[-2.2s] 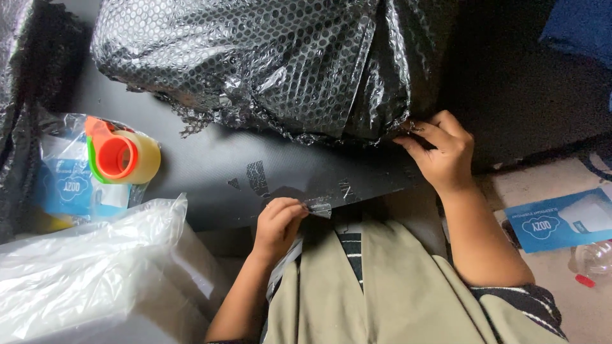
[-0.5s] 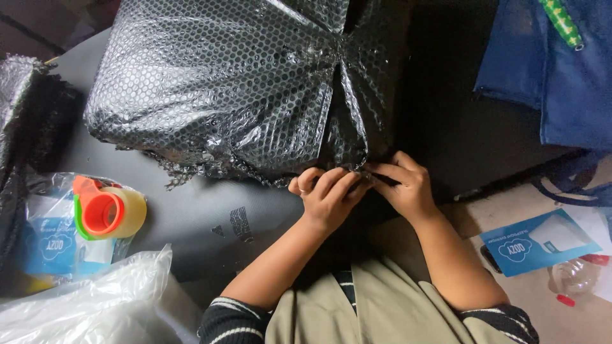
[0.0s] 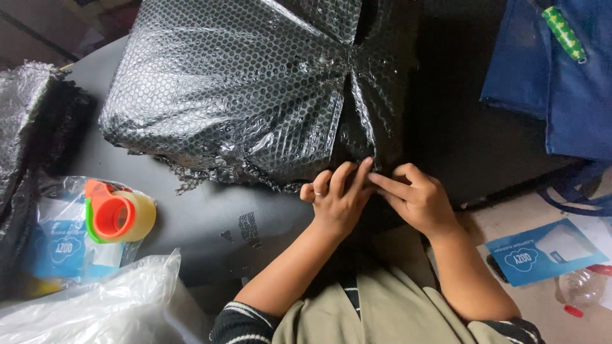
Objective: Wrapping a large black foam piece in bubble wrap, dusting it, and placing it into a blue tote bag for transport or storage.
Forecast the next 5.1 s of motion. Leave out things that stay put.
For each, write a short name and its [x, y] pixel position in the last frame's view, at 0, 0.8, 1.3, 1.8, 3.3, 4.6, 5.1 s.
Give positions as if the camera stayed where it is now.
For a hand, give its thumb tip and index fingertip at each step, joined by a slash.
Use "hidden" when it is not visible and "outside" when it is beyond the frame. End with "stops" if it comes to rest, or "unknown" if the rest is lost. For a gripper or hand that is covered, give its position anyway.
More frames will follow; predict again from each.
black bubble-wrapped package: [266, 86] [265, 81] [289, 55] [286, 76] stops
feather duster with green handle: [555, 17] [555, 17] outside outside [266, 100] outside outside
left hand: [368, 185]/[369, 165] [128, 122]/[102, 112] [174, 158]/[148, 149] [202, 180]/[158, 159] [165, 199]/[133, 184] [161, 193]/[143, 179] [159, 193]/[142, 178]
right hand: [380, 186]/[373, 174] [363, 190]/[355, 169] unknown

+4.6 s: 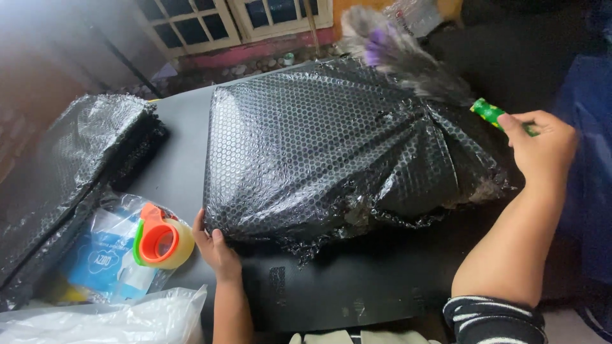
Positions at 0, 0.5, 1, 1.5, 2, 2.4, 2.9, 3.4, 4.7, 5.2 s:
black bubble-wrapped package: [349, 153] [349, 153] [349, 153] [349, 153] [349, 153] [349, 153] [349, 153] [359, 161] [327, 122] [327, 122]
feather duster with green handle: [435, 78] [429, 82] [448, 91] [438, 127] [417, 147] [449, 97] [519, 112] [484, 75] [491, 84] [310, 128]
left hand: [215, 230]/[201, 213] [213, 229]/[201, 212] [213, 230]/[201, 212] [212, 230]/[200, 211] [211, 230]/[199, 212] [211, 231]/[199, 213] [211, 228]/[189, 213] [171, 237]/[161, 218] [217, 191]/[189, 185] [223, 188]/[196, 184]
right hand: [501, 118]/[506, 122] [505, 119]/[508, 128] [537, 126]/[536, 138] [539, 144]/[538, 160] [529, 147]/[528, 164] [542, 137]/[539, 146] [555, 163]/[558, 165] [526, 147]/[515, 145] [504, 126]/[507, 115] [380, 139]/[378, 129]

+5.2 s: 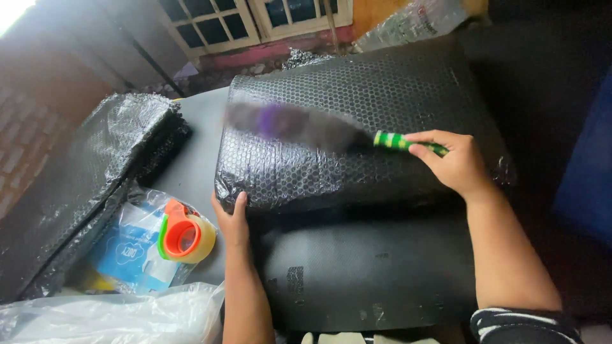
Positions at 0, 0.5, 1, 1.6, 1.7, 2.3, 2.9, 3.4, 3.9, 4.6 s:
feather duster with green handle: [335, 132] [327, 147] [319, 164] [401, 128] [436, 84] [453, 75] [458, 76] [507, 73] [458, 95] [486, 69]
right hand: [409, 146]/[408, 136] [413, 144]/[409, 139] [410, 153]/[404, 145] [504, 138]/[496, 129] [519, 122]/[513, 114] [524, 118]/[516, 111] [532, 118]/[525, 111] [582, 124]/[575, 120] [558, 129]/[549, 124] [554, 115]/[545, 109]

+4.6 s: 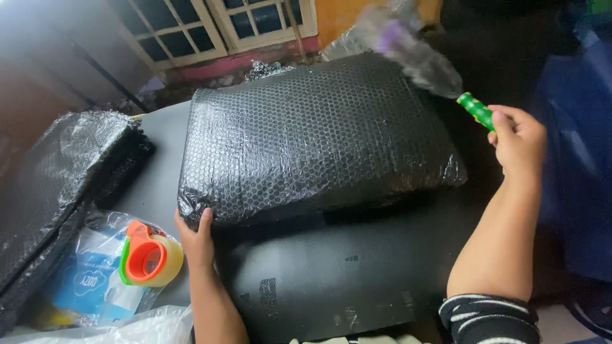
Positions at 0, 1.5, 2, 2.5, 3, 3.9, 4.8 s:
black bubble-wrapped package: [318, 139] [382, 183] outside hidden hidden hidden hidden
feather duster with green handle: [435, 75] hidden [494, 107] stops
blue tote bag with clear window: [574, 177] [574, 177] [574, 177] [574, 177] outside [327, 171] [345, 159]
right hand: [496, 114]/[488, 109] [555, 267]/[605, 211] unknown

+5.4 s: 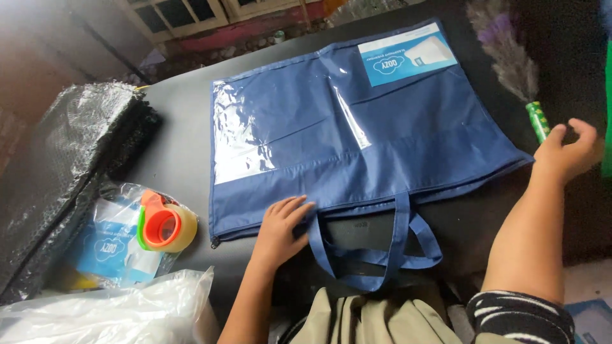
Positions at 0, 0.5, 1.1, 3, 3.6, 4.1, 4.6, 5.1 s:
feather duster with green handle: [516, 75] [516, 75] [516, 75] [516, 75] [472, 53] [322, 98] [316, 118] [309, 124]
left hand: [310, 230]/[313, 205] [277, 146]/[304, 156] [280, 155]/[311, 161] [298, 224]/[333, 201] [321, 221]/[333, 205] [329, 222]/[333, 205] stops
right hand: [562, 127]/[572, 122] [404, 223]/[391, 220] [366, 103]/[383, 83] outside [484, 100]/[485, 94] [377, 112]/[376, 105] [379, 121]/[375, 116] [377, 122]/[373, 117]

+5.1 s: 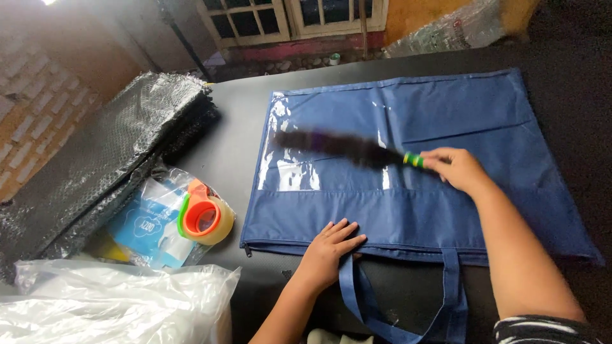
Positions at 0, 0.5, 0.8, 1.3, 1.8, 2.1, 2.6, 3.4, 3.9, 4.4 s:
feather duster with green handle: [359, 151] [411, 157] [439, 121] [463, 111] [491, 107] [447, 209] [491, 169] [526, 152] [505, 172] outside
left hand: [358, 255]/[365, 237] [356, 256]/[363, 237] [355, 256]/[362, 236] [353, 255]/[362, 236] [354, 255]/[360, 235] [354, 255]/[358, 238] [353, 255]/[360, 236] [354, 256]/[360, 235] [354, 256]/[360, 236] [324, 248]/[335, 240]
right hand: [426, 162]/[423, 156] [489, 164]/[481, 161] [508, 155]/[499, 153] [515, 147]/[507, 145] [533, 144]/[525, 145] [550, 203]/[540, 193] [595, 210]/[593, 205] outside [611, 207]/outside [579, 230]/outside

